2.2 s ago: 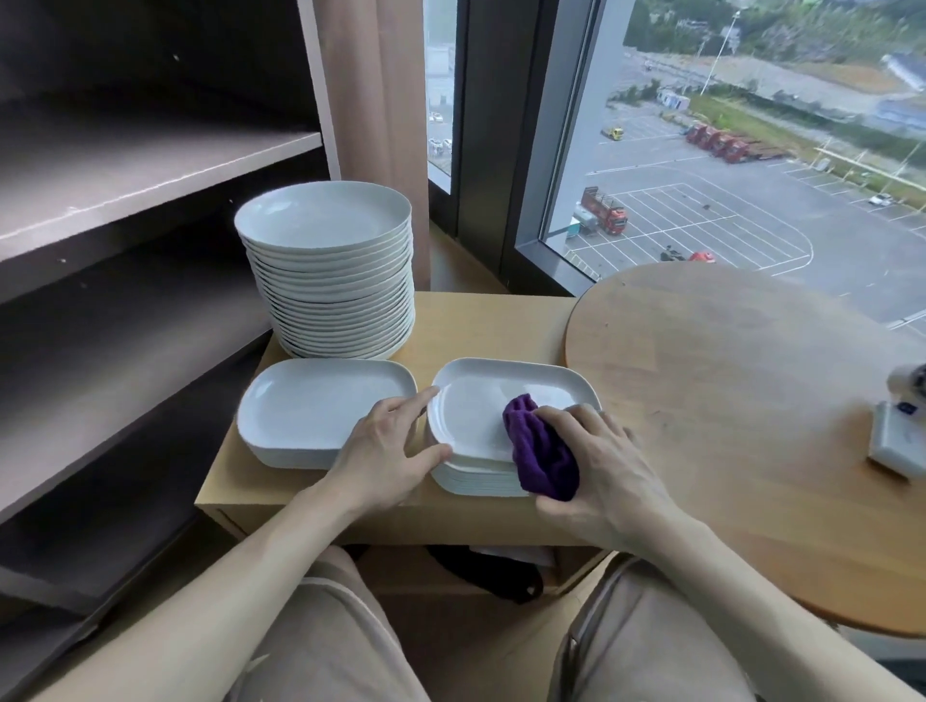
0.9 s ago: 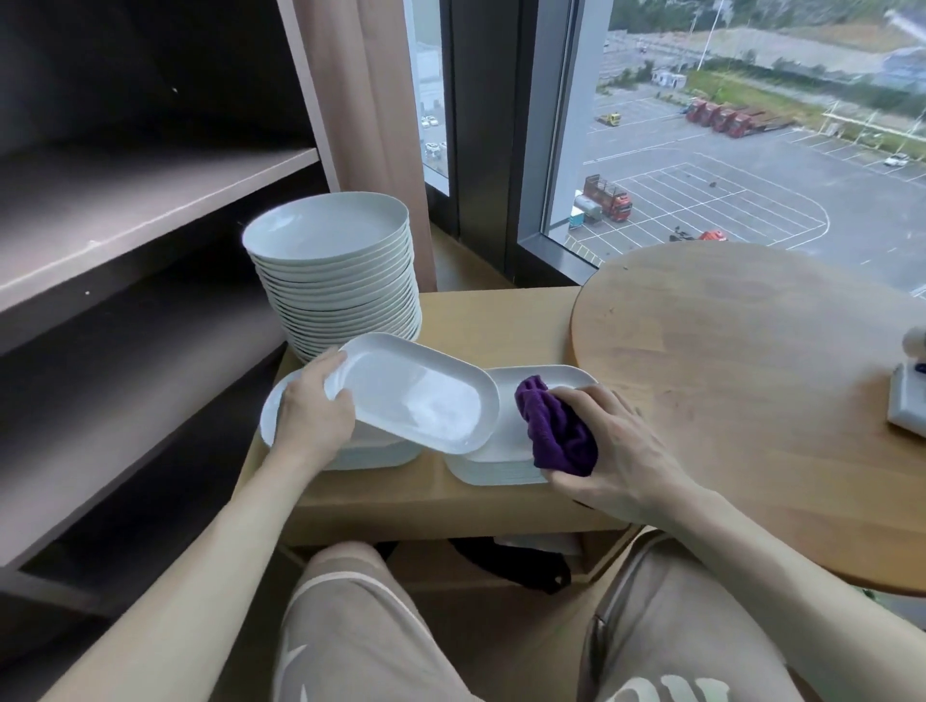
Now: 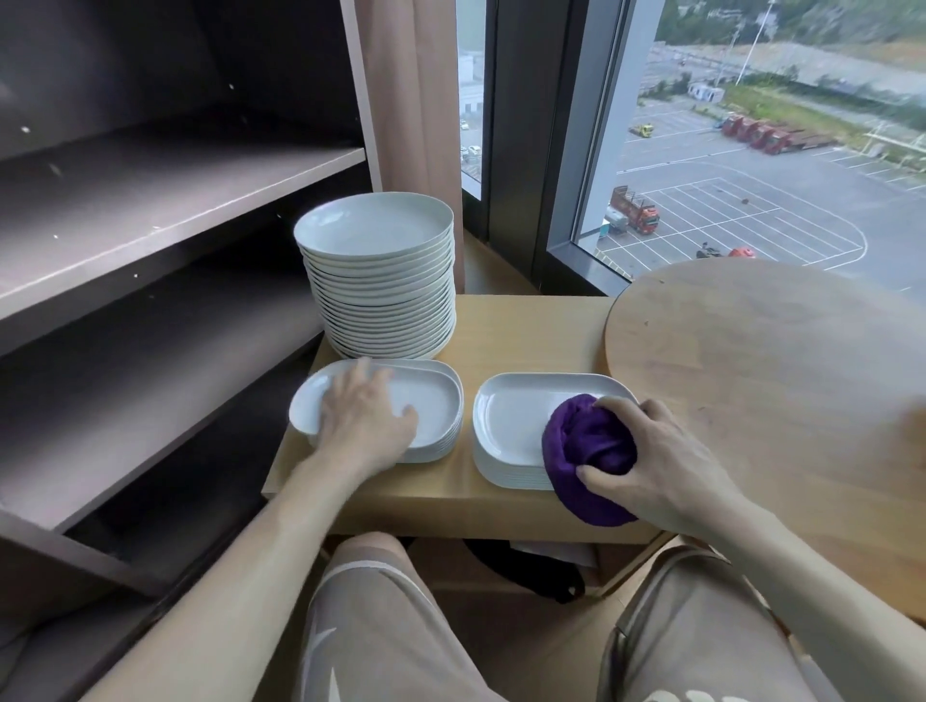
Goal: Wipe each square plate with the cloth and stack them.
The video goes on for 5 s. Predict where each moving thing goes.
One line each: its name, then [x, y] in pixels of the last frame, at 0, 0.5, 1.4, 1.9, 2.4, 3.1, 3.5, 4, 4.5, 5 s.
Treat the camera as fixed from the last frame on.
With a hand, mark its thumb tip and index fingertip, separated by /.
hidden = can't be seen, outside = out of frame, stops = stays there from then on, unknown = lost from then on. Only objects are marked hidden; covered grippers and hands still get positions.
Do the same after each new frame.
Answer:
purple cloth: [586, 456] [550, 438] [529, 443] [531, 444] [524, 423] [621, 460] [538, 459] [556, 428] [632, 463] [525, 464]
left hand: [411, 403]/[391, 371] [499, 451]/[486, 399] [491, 446]/[486, 409] [511, 463]/[484, 424] [514, 458]/[485, 401] [511, 457]/[486, 393] [508, 461]/[484, 368] [510, 458]/[494, 412] [512, 463]/[492, 415] [500, 460]/[485, 380]
right hand: [580, 470]/[591, 406] [540, 455]/[553, 379] [510, 446]/[522, 419] [508, 427]/[514, 396] [499, 397]/[516, 379] [593, 440]/[590, 419] [503, 436]/[507, 416] [523, 390]/[536, 376] [601, 440]/[607, 423] [487, 429]/[498, 411]

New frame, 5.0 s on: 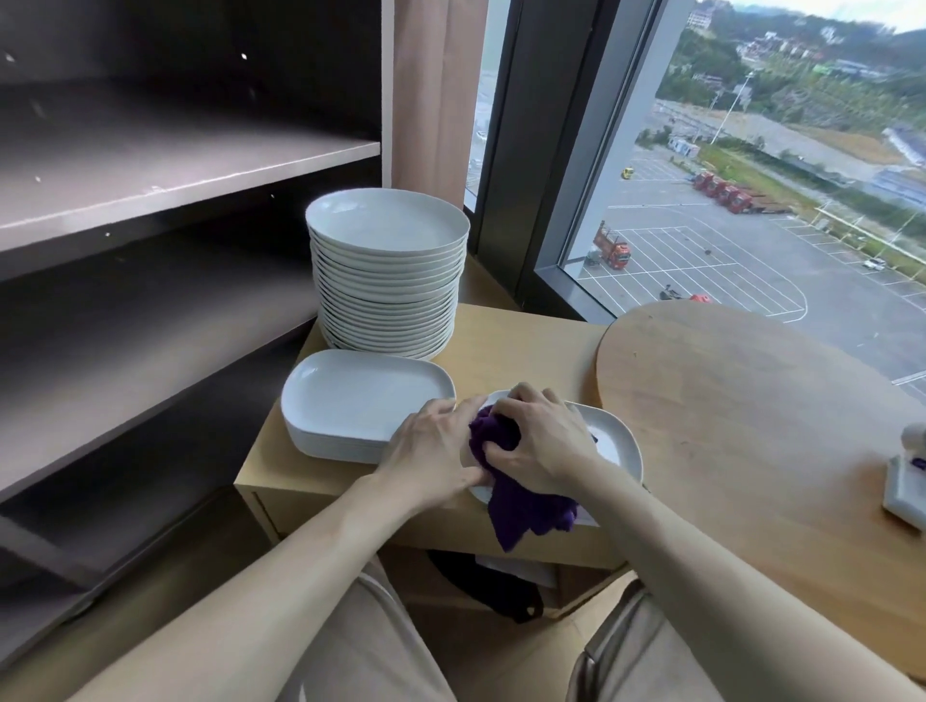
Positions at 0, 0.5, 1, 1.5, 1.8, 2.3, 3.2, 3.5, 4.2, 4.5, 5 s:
purple cloth: [517, 481] [544, 461] [612, 484] [528, 482] [541, 484] [591, 494] [581, 490] [591, 487] [588, 493] stops
white rounded rectangular plate: [556, 444] [551, 442] [552, 439] [554, 438] [555, 438] [556, 438] [554, 431] [539, 420] [415, 381] [387, 393] [388, 394]
left hand: [492, 474]/[483, 392] [501, 465]/[485, 411] [500, 464]/[484, 415] [496, 463]/[482, 432] [500, 464]/[482, 429] [497, 461]/[483, 420] [485, 453]/[483, 416] [490, 454]/[469, 392] [381, 402]/[344, 370] [342, 428]/[313, 398] [457, 463]/[447, 383]
right hand: [482, 442]/[492, 424] [513, 415]/[527, 400] [583, 469]/[590, 434] [495, 459]/[505, 440] [513, 470]/[525, 444] [578, 496]/[580, 457] [565, 489]/[568, 449] [576, 482]/[578, 448] [573, 488]/[576, 449] [573, 484]/[574, 448] [565, 498]/[569, 446]

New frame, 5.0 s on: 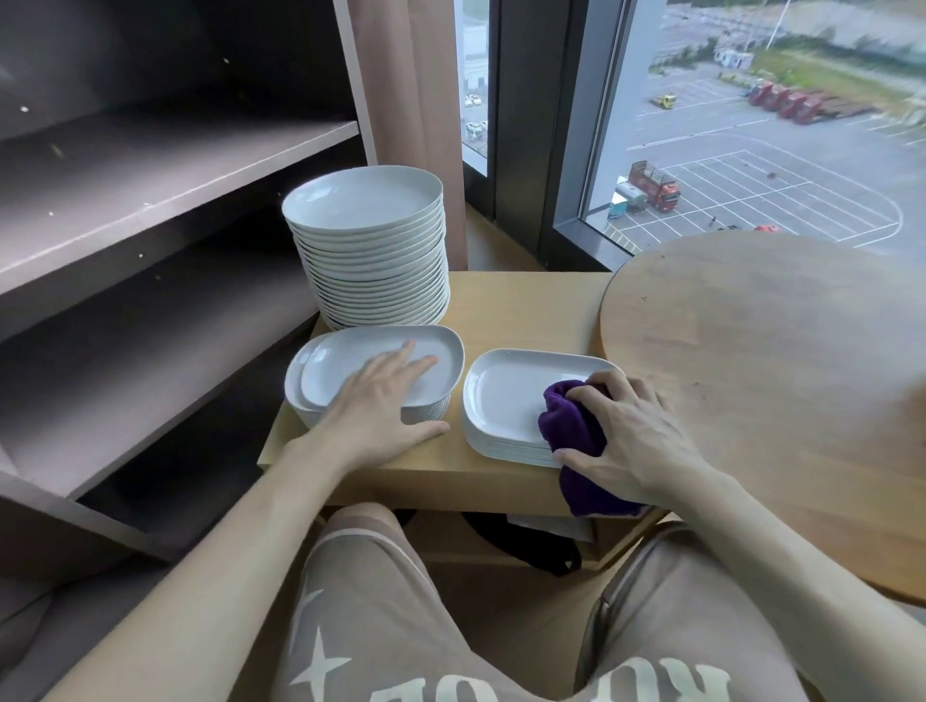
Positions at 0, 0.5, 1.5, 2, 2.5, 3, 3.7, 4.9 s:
purple cloth: [580, 446] [583, 443] [575, 425] [529, 427] [555, 456] [618, 436] [531, 427] [578, 406]
left hand: [448, 426]/[434, 351] [474, 421]/[460, 357] [503, 442]/[471, 437] [501, 440]/[469, 386] [502, 445]/[480, 398] [501, 450]/[474, 362] [499, 446]/[468, 350] [499, 445]/[473, 373]
right hand: [556, 450]/[564, 400] [561, 444]/[565, 404] [544, 385]/[546, 359] [483, 404]/[472, 380] [519, 436]/[504, 418] [588, 404]/[582, 385] [490, 421]/[469, 396] [531, 383]/[532, 363]

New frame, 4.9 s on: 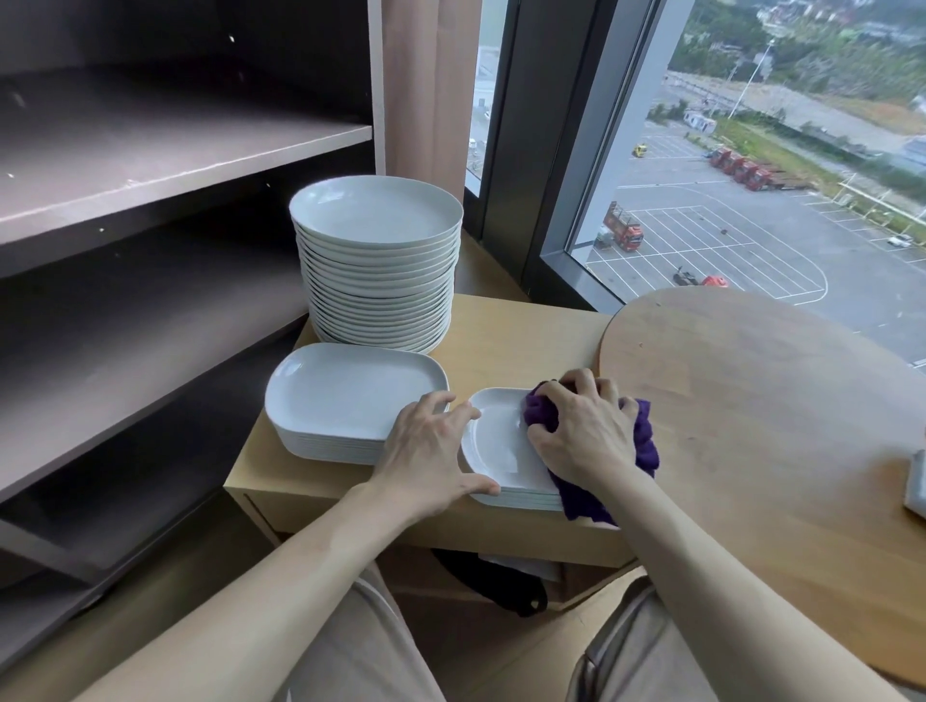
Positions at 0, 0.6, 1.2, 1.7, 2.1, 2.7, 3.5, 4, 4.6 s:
purple cloth: [582, 452] [541, 475] [600, 486] [537, 460] [546, 480] [585, 496] [579, 498] [571, 502] [575, 496]
white rounded rectangular plate: [541, 440] [541, 440] [541, 440] [541, 440] [541, 440] [541, 440] [558, 436] [555, 430] [535, 406]
left hand: [502, 488]/[477, 407] [494, 483]/[479, 426] [508, 502]/[487, 436] [500, 473]/[482, 410] [507, 480]/[479, 427] [505, 477]/[479, 463] [483, 450]/[487, 440] [479, 466]/[488, 451] [454, 430]/[464, 419]
right hand: [535, 424]/[536, 402] [487, 470]/[483, 435] [557, 438]/[565, 419] [486, 439]/[491, 411] [504, 466]/[506, 441] [568, 490]/[554, 455] [565, 495]/[550, 461] [560, 500]/[542, 463] [566, 487]/[553, 446]

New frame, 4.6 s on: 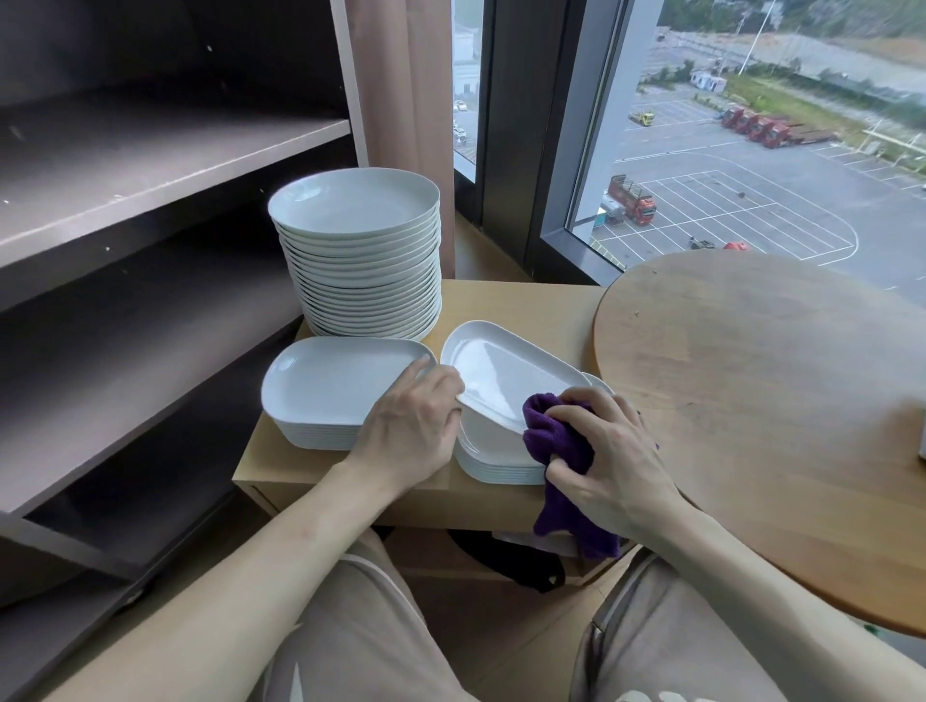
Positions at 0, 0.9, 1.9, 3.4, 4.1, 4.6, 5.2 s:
purple cloth: [564, 466] [563, 470] [561, 476] [600, 459] [538, 432] [534, 455] [589, 477]
white rounded rectangular plate: [518, 381] [390, 385] [349, 378] stops
left hand: [443, 411]/[451, 399] [329, 417]/[335, 395] [486, 453]/[453, 423] [489, 462]/[467, 382] [487, 462]/[462, 397] [487, 457]/[467, 382] [486, 459]/[468, 382]
right hand: [554, 458]/[541, 419] [550, 465]/[540, 432] [536, 463]/[529, 438] [580, 430]/[565, 417] [494, 427]/[482, 403] [484, 453]/[486, 430] [562, 452]/[560, 436]

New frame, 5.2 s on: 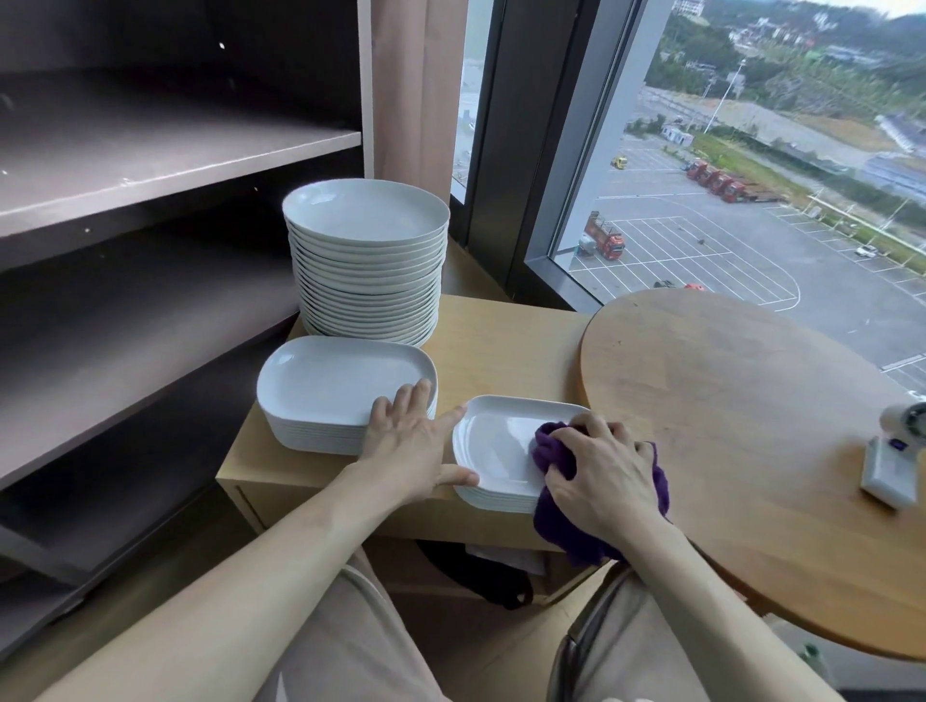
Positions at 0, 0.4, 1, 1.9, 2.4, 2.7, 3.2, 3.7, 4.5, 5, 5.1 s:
purple cloth: [576, 492] [516, 485] [549, 471] [513, 470] [562, 479] [551, 482] [564, 472] [558, 492] [542, 482] [553, 478] [553, 479]
white rounded rectangular plate: [531, 446] [531, 446] [531, 446] [531, 446] [542, 444] [543, 439] [548, 428] [553, 422] [553, 400] [461, 366] [435, 372]
left hand: [480, 469]/[465, 393] [478, 470]/[463, 395] [480, 464]/[461, 388] [479, 464]/[467, 390] [492, 473]/[497, 437] [491, 479]/[478, 479] [489, 464]/[482, 462] [479, 456]/[482, 410] [465, 438]/[468, 432] [384, 391]/[386, 383] [364, 389]/[368, 382]
right hand: [552, 466]/[549, 451] [483, 461]/[458, 441] [526, 431]/[530, 407] [483, 447]/[475, 415] [555, 469]/[544, 436] [542, 475]/[535, 444] [562, 458]/[547, 427] [550, 485]/[529, 460] [545, 476]/[527, 448] [554, 478]/[543, 440] [555, 479]/[543, 440]

